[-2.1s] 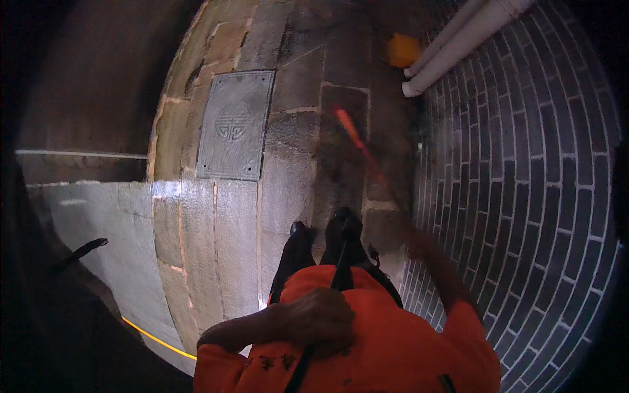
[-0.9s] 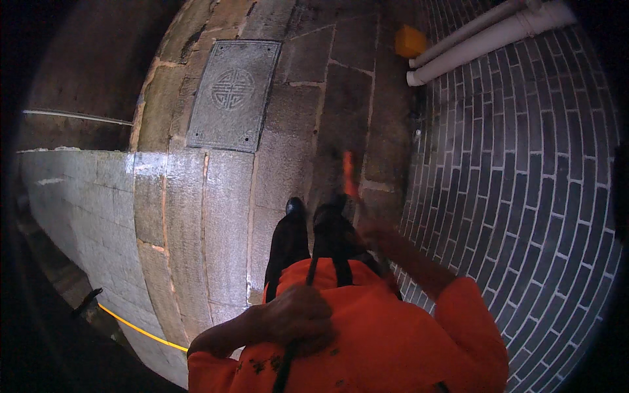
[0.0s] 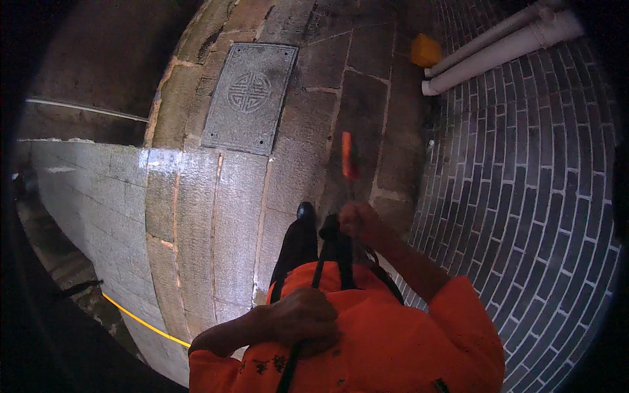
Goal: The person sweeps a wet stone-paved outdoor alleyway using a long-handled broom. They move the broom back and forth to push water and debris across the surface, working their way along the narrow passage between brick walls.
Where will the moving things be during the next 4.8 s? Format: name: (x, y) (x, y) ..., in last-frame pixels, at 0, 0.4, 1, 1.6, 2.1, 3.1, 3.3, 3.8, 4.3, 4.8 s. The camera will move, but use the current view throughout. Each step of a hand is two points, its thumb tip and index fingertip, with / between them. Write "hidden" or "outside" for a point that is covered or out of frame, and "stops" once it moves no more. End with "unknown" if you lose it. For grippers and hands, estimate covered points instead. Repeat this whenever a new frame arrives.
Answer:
long-handled broom with orange head: (351, 189) (376, 151) (386, 104) (444, 91) (365, 36) outside outside outside outside outside
black umbrella: (305, 322) (295, 298) (386, 137) (385, 40) outside outside outside outside outside outside
left hand: (330, 339)/(325, 331) (317, 325)/(317, 314) (420, 168)/(418, 154) (413, 60)/(410, 50) (361, 6)/(359, 1) outside outside outside outside outside
right hand: (349, 211)/(348, 215) (410, 196)/(411, 205) (381, 131)/(383, 131) (442, 111)/(442, 117) (401, 67)/(396, 69) (427, 19)/(425, 23) (431, 4)/(430, 8) outside/(421, 2) outside outside

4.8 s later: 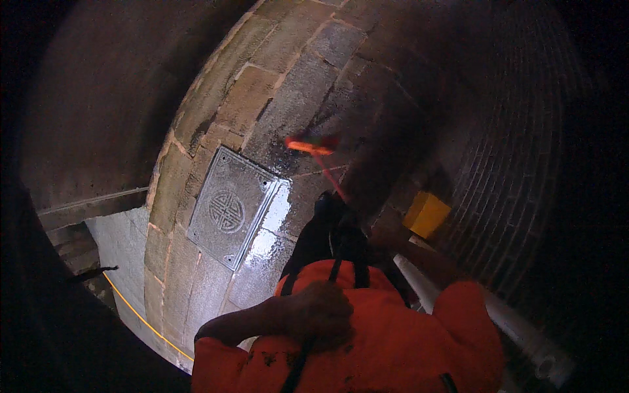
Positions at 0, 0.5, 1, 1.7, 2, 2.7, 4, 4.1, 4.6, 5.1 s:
long-handled broom with orange head: (340, 192) (366, 120) (306, 182) (337, 158) (288, 193) (335, 188) (406, 55) (394, 64) (332, 118) (323, 49)
black umbrella: (318, 316) (298, 315) (261, 290) (257, 293) (256, 290) (267, 303) (305, 161) (314, 126) (348, 80) (278, 98)
left hand: (342, 339)/(339, 329) (322, 337)/(320, 327) (284, 317)/(278, 304) (277, 318)/(272, 305) (277, 321)/(271, 306) (286, 330)/(276, 317) (337, 175)/(332, 165) (353, 132)/(348, 122) (389, 82)/(374, 76) (313, 87)/(294, 93)
right hand: (373, 217)/(375, 221) (382, 148)/(385, 152) (343, 211)/(346, 214) (352, 175)/(356, 177) (344, 221)/(346, 225) (356, 229)/(357, 231) (403, 71)/(405, 73) (397, 80)/(398, 82) (393, 136)/(391, 141) (347, 62)/(356, 64)

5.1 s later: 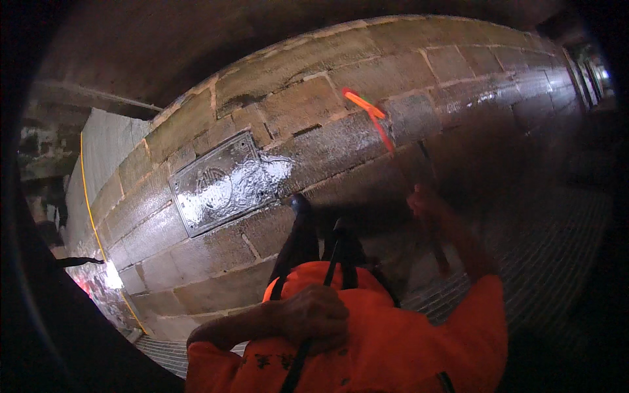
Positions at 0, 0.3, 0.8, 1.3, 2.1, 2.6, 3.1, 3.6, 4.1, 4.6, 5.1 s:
long-handled broom with orange head: (399, 165) (319, 182) (315, 94) (277, 93) (237, 86) (273, 30) (220, 93) (235, 74) (191, 85) (187, 107) (153, 89)
black umbrella: (316, 316) (247, 283) (204, 217) (208, 89) (198, 57) (165, 94) (154, 127) (149, 149) (145, 144) (134, 110) (132, 87)
left hand: (342, 339)/(328, 333) (271, 308)/(256, 300) (214, 240)/(208, 227) (229, 84)/(218, 80) (219, 32)/(210, 43) (175, 78)/(165, 89) (160, 115)/(152, 124) (153, 132)/(149, 146) (147, 125)/(144, 140) (138, 87)/(136, 100) (137, 65)/(134, 77)
right hand: (406, 199)/(410, 206) (346, 216)/(351, 214) (353, 122)/(358, 121) (311, 106)/(315, 104) (271, 83)/(274, 81) (298, 35)/(301, 32) (254, 73)/(256, 69) (256, 80)/(255, 74) (218, 68)/(218, 64) (208, 96)/(207, 93) (171, 81)/(172, 78)

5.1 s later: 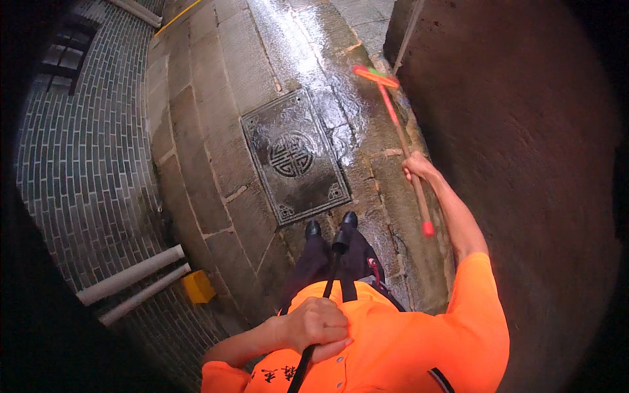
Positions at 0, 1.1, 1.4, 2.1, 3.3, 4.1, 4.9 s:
long-handled broom with orange head: (400, 133) (367, 174) (364, 113) (397, 188) (379, 270) (338, 274) (339, 324)
black umbrella: (318, 325) (301, 319) (305, 310) (308, 312) (229, 342) (246, 362) outside
left hand: (347, 337)/(329, 336) (328, 329)/(316, 330) (334, 320)/(319, 321) (338, 326)/(317, 325) (245, 358)/(235, 353) (264, 375)/(251, 371) outside
right hand: (404, 168)/(408, 172) (393, 212)/(397, 212) (386, 150)/(391, 155) (430, 228)/(432, 229) (386, 312)/(395, 319) (362, 326)/(366, 323) (368, 326)/(371, 323)

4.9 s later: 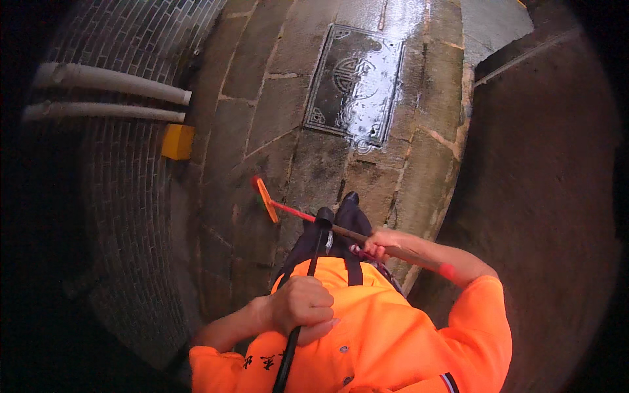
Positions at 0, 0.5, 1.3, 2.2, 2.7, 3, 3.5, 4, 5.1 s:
long-handled broom with orange head: (334, 228) (363, 179) (383, 161) (368, 224) (320, 159) (316, 93) (282, 144) (282, 36) (233, 112)
black umbrella: (303, 305) (288, 322) (284, 322) (156, 184) (153, 94) (164, 49) (170, 18) (163, 15) (160, 14)
left hand: (333, 319)/(309, 317) (317, 334)/(294, 334) (313, 334)/(290, 334) (166, 205)/(153, 196) (157, 109)/(148, 103) (163, 61)/(158, 57) (164, 26)/(162, 25) (160, 23)/(157, 20) (155, 25)/(154, 22)
right hand: (364, 248)/(370, 246) (391, 216)/(395, 219) (418, 181)/(419, 185) (359, 265)/(367, 277) (316, 170)/(320, 178) (307, 117)/(308, 127) (264, 159)/(259, 171) (277, 39)/(275, 44) (231, 112)/(226, 118)

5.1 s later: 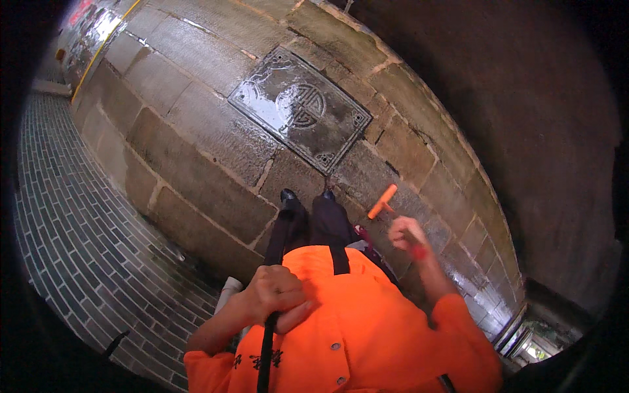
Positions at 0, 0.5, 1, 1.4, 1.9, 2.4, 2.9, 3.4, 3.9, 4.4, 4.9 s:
long-handled broom with orange head: (398, 220) (420, 217) (391, 208) (438, 225) (391, 189) (432, 180) (469, 153) (489, 167) (459, 161) (419, 209) (407, 286)
black umbrella: (274, 295) (311, 291) (319, 297) (344, 292) (336, 300) (330, 293) (465, 220) (500, 228) (481, 301) (479, 319) (491, 321)
left hand: (308, 302)/(294, 304) (337, 303)/(319, 304) (343, 306)/(332, 308) (362, 306)/(354, 304) (361, 310)/(349, 311) (360, 299)/(343, 304) (475, 228)/(474, 229) (508, 228)/(506, 233) (493, 288)/(488, 301) (487, 309)/(484, 316) (497, 312)/(496, 317)
right hand: (397, 222)/(402, 228) (434, 249)/(435, 254) (384, 227)/(387, 230) (432, 259)/(437, 264) (392, 214)/(398, 220) (426, 193)/(432, 197) (479, 183)/(482, 186) (484, 173)/(488, 176) (468, 167)/(477, 168) (454, 201)/(458, 199) (424, 265)/(425, 262)

